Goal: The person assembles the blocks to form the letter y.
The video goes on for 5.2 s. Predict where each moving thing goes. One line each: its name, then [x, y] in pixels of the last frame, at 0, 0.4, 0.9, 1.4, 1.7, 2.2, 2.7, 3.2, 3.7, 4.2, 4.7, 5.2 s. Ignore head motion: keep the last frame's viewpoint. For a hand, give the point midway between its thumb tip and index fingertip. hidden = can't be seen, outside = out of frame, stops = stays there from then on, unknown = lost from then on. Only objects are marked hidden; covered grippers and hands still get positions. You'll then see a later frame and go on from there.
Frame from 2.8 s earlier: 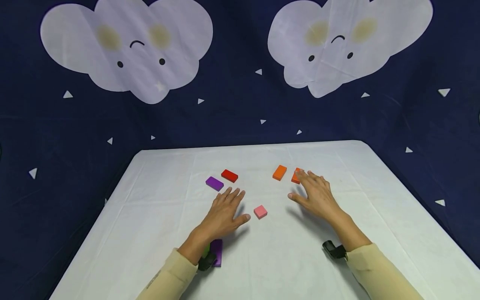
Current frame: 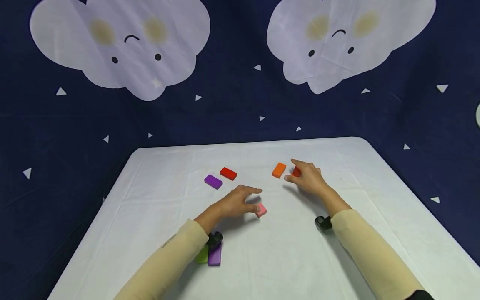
right hand: [289, 168] [284, 167] [283, 167] [283, 167] [283, 168] [281, 168] [282, 169] [282, 169] [283, 170] [284, 170] [283, 172] [282, 178]

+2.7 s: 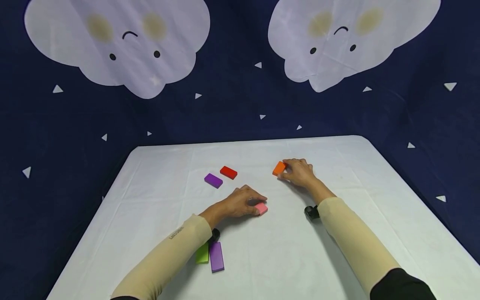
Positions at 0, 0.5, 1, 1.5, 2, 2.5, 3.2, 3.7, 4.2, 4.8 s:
pink square block: [261, 208] [261, 209] [261, 208] [262, 208] [261, 206] [259, 205] [268, 213] [270, 217] stops
orange rectangular block: [279, 168] [279, 169] [279, 169] [280, 169] [280, 170] [279, 177] [280, 188] [279, 197] [277, 199] [276, 201]
long light purple block: [217, 257] [217, 257] [217, 257] [217, 257] [217, 259] [218, 261] [221, 271] [223, 276] stops
left hand: [263, 207] [263, 207] [262, 208] [262, 208] [262, 207] [260, 206] [269, 213] stops
right hand: [283, 168] [283, 168] [284, 169] [285, 169] [284, 171] [283, 177] [284, 189] [283, 197] [281, 200] [279, 202]

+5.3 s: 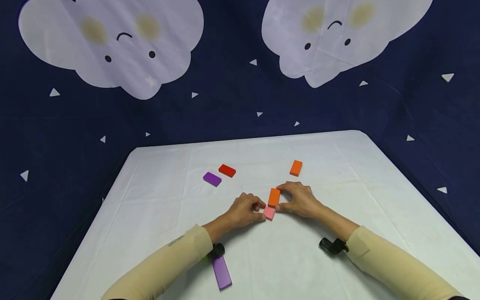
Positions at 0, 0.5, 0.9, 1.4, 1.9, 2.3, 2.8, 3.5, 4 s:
left hand: [266, 213] [266, 215] [267, 216] [265, 218] [265, 217] [265, 217] [265, 216] [267, 207] [272, 204]
right hand: [278, 198] [277, 199] [277, 200] [274, 199] [272, 197] [272, 196] [273, 195] [279, 179] [289, 167]

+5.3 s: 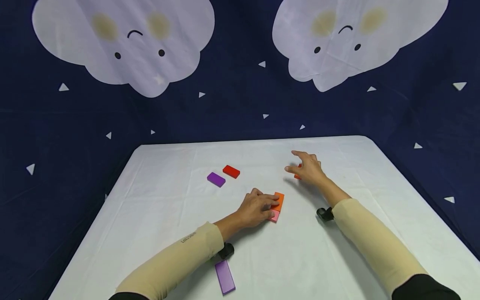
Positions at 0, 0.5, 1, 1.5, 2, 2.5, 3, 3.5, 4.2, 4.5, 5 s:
red rectangular block: [231, 172] [231, 172] [231, 172] [231, 172] [231, 171] [233, 171] [252, 162] [272, 167] [283, 180] [283, 184] [282, 185]
right hand: [290, 160] [256, 157] [237, 159] [229, 167] [232, 171] [234, 172] [254, 162] [273, 167] [284, 180] [284, 184] [283, 186]

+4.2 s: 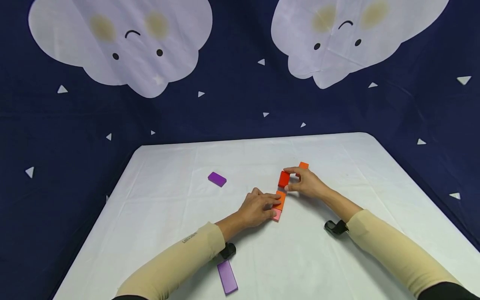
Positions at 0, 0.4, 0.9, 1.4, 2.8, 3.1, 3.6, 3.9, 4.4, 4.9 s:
right hand: [285, 179] [285, 183] [284, 185] [286, 184] [285, 182] [283, 187] [280, 194] [279, 196] stops

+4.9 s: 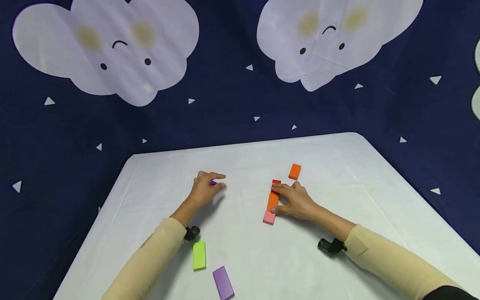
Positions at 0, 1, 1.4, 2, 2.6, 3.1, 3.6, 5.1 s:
dark purple block: [212, 182] [211, 185] [211, 185] [213, 187] [237, 197] [247, 206] [254, 213] [255, 215]
left hand: [225, 181] [212, 183] [211, 184] [214, 185] [236, 196] [248, 207] [255, 213] [272, 185]

